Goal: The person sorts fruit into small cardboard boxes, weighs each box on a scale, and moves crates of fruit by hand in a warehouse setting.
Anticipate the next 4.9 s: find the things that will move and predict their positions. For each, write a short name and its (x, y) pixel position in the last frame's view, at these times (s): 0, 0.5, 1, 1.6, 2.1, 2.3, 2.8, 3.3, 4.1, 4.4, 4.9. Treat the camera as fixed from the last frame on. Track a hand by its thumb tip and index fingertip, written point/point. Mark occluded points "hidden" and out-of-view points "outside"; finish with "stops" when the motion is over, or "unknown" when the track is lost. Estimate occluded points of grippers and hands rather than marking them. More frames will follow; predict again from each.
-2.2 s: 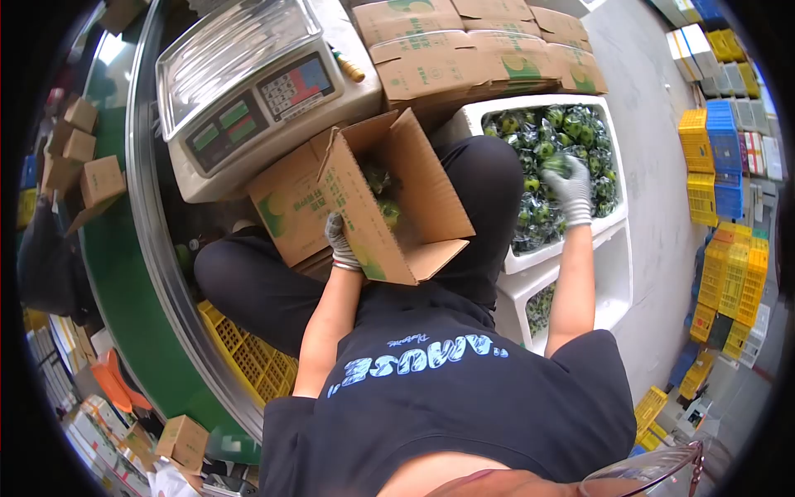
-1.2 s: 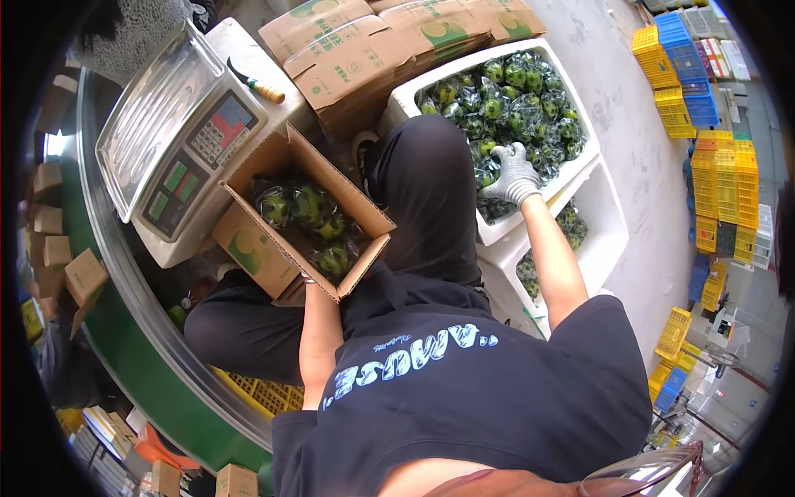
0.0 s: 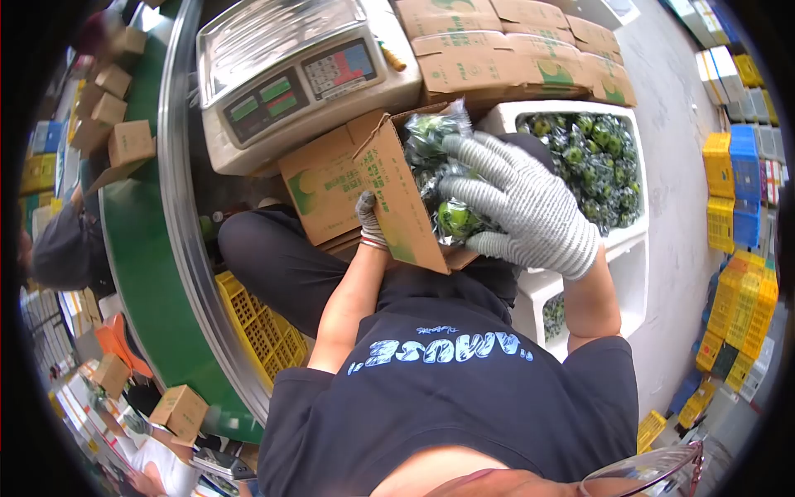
small cardboard box with green print: (412, 189) (331, 141) (249, 14) stops
handful of plastic-wrapped green fruit: (445, 174) (357, 147) outside outside outside outside (236, 1) (415, 5) (351, 121) (327, 148) (328, 152)
left hand: (365, 191)/(401, 159) (297, 188)/(316, 150) (156, 60)/(157, 41) (143, 85)/(142, 73) (180, 77)/(169, 63) (179, 77)/(165, 64) (183, 72)/(163, 58) (179, 76)/(167, 63) outside (240, 11)/outside (245, 13)/(257, 1)
right hand: (487, 223)/(464, 182) (388, 241)/(403, 155) (327, 57)/(314, 29) outside outside outside outside outside (358, 86)/(322, 84) (320, 118)/(303, 105) (315, 126)/(306, 105)

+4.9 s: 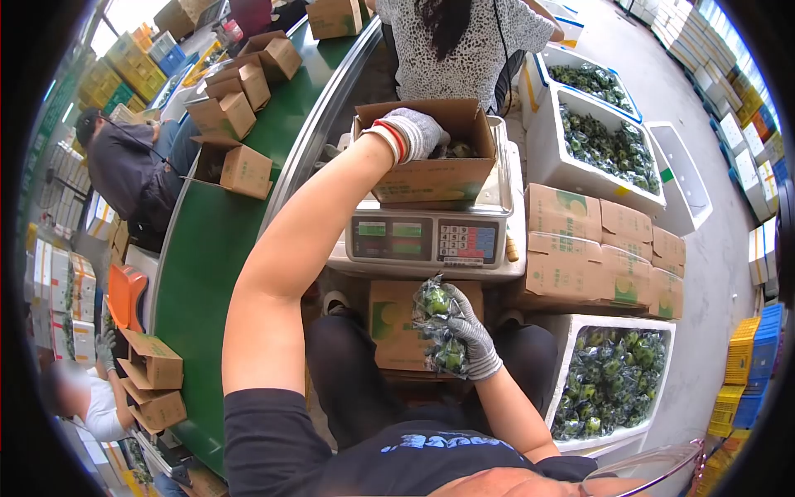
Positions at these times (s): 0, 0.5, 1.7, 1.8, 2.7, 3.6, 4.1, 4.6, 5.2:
small cardboard box with green print: (429, 155) (429, 155) (429, 155) (429, 155) (429, 155) (429, 155) (424, 144) (440, 145) (252, 202)
handful of plastic-wrapped green fruit: (440, 327) (437, 323) (539, 176) (524, 153) hidden hidden hidden hidden hidden
plastic-wrapped green fruit: hidden hidden (316, 202) (312, 202) (449, 239) hidden hidden hidden hidden
left hand: (424, 155)/(436, 145) (420, 148)/(428, 141) (298, 197)/(302, 172) (297, 201)/(299, 174) (509, 337)/(487, 257) (359, 154)/(353, 132) (372, 153)/(381, 142) (368, 155)/(373, 144) (177, 224)/(171, 235)
right hand: (452, 322)/(443, 284) (444, 317)/(439, 285) (533, 179)/(576, 137) (515, 152)/(564, 112) (486, 252)/(495, 222) (498, 221)/(491, 193) (454, 119)/(456, 102) (482, 183)/(476, 148) (273, 262)/(275, 223)

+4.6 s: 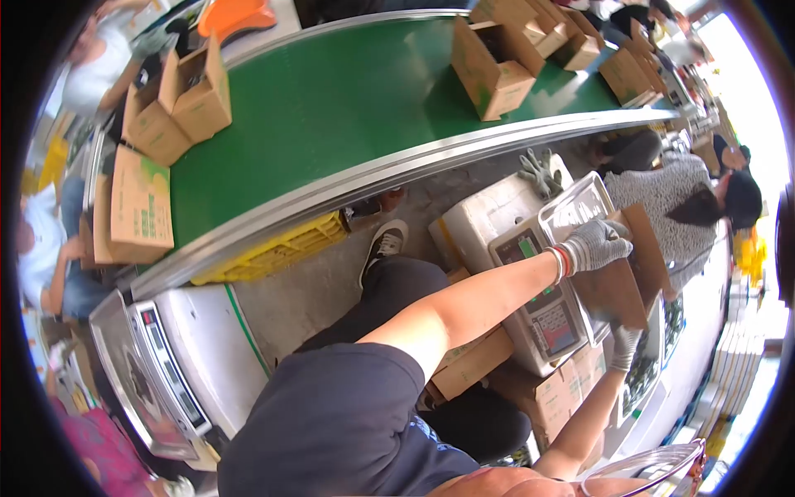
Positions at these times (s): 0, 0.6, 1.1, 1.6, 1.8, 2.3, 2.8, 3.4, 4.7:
small cardboard box with green print: (621, 270) (512, 130) (446, 65) (439, 75) stops
small cardboard box with green print: (472, 357) (472, 357) (472, 357) (472, 357) (463, 341) (461, 346) (497, 370) (490, 379) (493, 366)
left hand: (626, 247)/(623, 236) (482, 60)/(444, 47) (466, 103)/(409, 66) (506, 244)/(509, 215) (445, 312)/(431, 287) (441, 304)/(432, 287) (460, 329)/(470, 322) (468, 367)/(488, 327) (484, 337)/(481, 300)
right hand: (610, 316)/(629, 296) (478, 193)/(513, 171) (434, 170)/(477, 149) (465, 358)/(500, 365) (467, 361)/(499, 365) (487, 369)/(495, 369) (527, 395)/(538, 393) (486, 407)/(522, 379) (483, 393)/(510, 382)

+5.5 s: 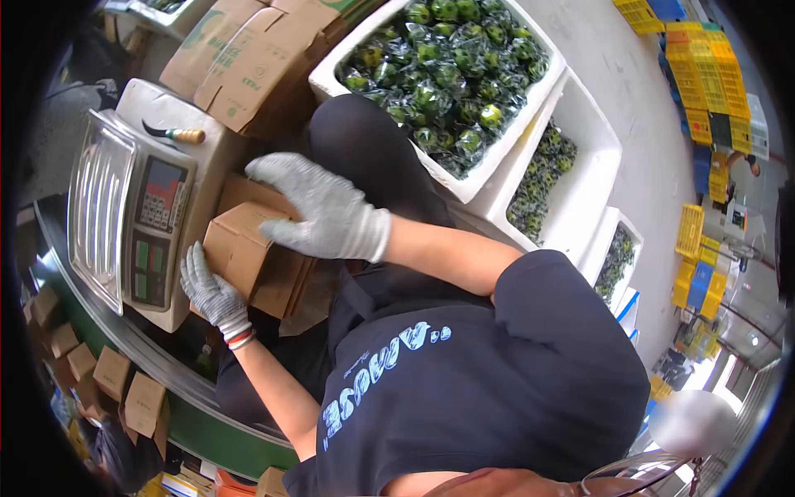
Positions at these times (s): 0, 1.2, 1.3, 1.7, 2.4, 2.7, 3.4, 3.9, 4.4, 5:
small cardboard box with green print: (242, 248) (229, 253) (233, 250) (216, 260) (241, 249) (266, 243) (312, 232) (306, 237) (286, 241) (296, 233)
handful of plastic-wrapped yellow-green fruit: hidden (544, 158) (544, 158) (533, 164) (251, 251) (261, 254) hidden hidden hidden hidden
handful of plastic-wrapped green fruit: hidden hidden hidden hidden hidden hidden (421, 61) (326, 239) (279, 245) (294, 230)
handful of plastic-wrapped green fruit: hidden hidden hidden hidden hidden hidden hidden hidden (389, 47) (424, 47)
left hand: (212, 270)/(196, 243) (207, 304)/(199, 285) (210, 295)/(204, 276) (197, 317)/(192, 293) (237, 291)/(243, 243) (244, 292)/(249, 254) (267, 281)/(273, 242) (263, 273)/(272, 230) (250, 290)/(252, 246) (253, 283)/(258, 244)
right hand: (276, 218)/(268, 162) (519, 174)/(531, 168) (516, 175)/(523, 159) (510, 177)/(518, 164) (414, 142)/(408, 85) (423, 106)/(405, 47) (421, 97)/(418, 49) (373, 188)/(338, 120) (353, 64)/(391, 27) (419, 63)/(437, 13)

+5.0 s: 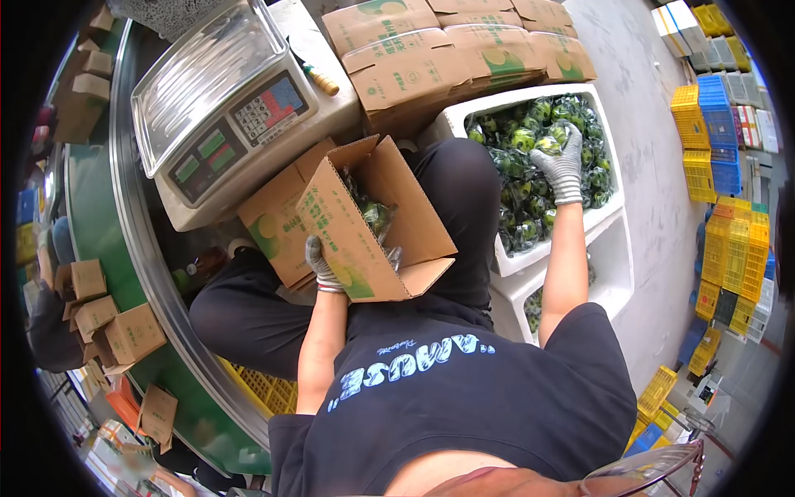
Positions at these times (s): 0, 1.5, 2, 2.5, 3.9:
small cardboard box with green print: (375, 221) (350, 228) (343, 228) (301, 204) (173, 72)
handful of plastic-wrapped green fruit: (542, 142) (329, 222) (314, 227) (270, 220) (126, 110)
left hand: (309, 238)/(332, 209) (285, 244)/(313, 204) (265, 247)/(306, 194) (239, 263)/(260, 205) (86, 200)/(91, 180)
right hand: (533, 151)/(564, 122) (476, 142)/(480, 132) (510, 188)/(516, 150) (424, 272)/(439, 187) outside

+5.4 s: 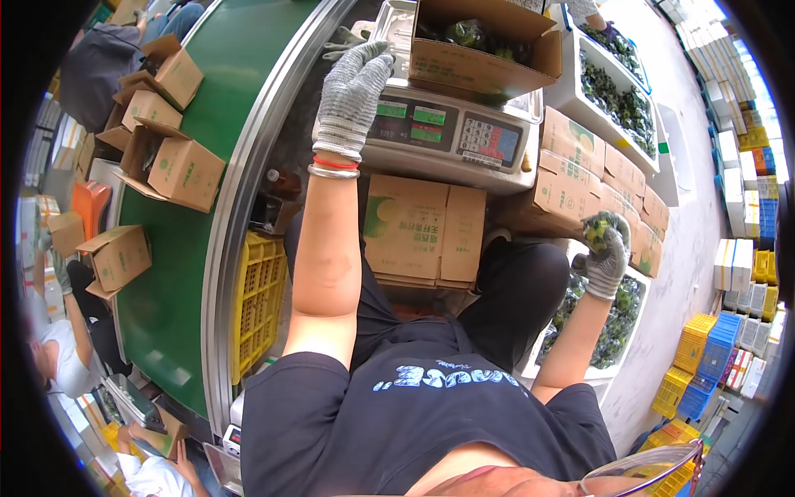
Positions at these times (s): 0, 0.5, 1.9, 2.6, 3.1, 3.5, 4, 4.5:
small cardboard box with green print: (484, 52) (484, 52) (484, 52) (481, 41) (427, 17) (241, 68) (182, 110) (182, 110)
left hand: (383, 56)/(386, 45) (411, 61)/(409, 40) (367, 61)/(352, 28) (443, 36)/(445, 30) (345, 12)/(354, 4) (291, 80)/(273, 60) (235, 89)/(227, 77) (341, 139)/(332, 134)
right hand: (611, 233)/(611, 217) (602, 267)/(610, 259) (573, 71)/(570, 55) (510, 88)/(511, 53) (478, 71)/(486, 19) (276, 102)/(295, 62) (244, 140)/(248, 94) (447, 246)/(478, 220)

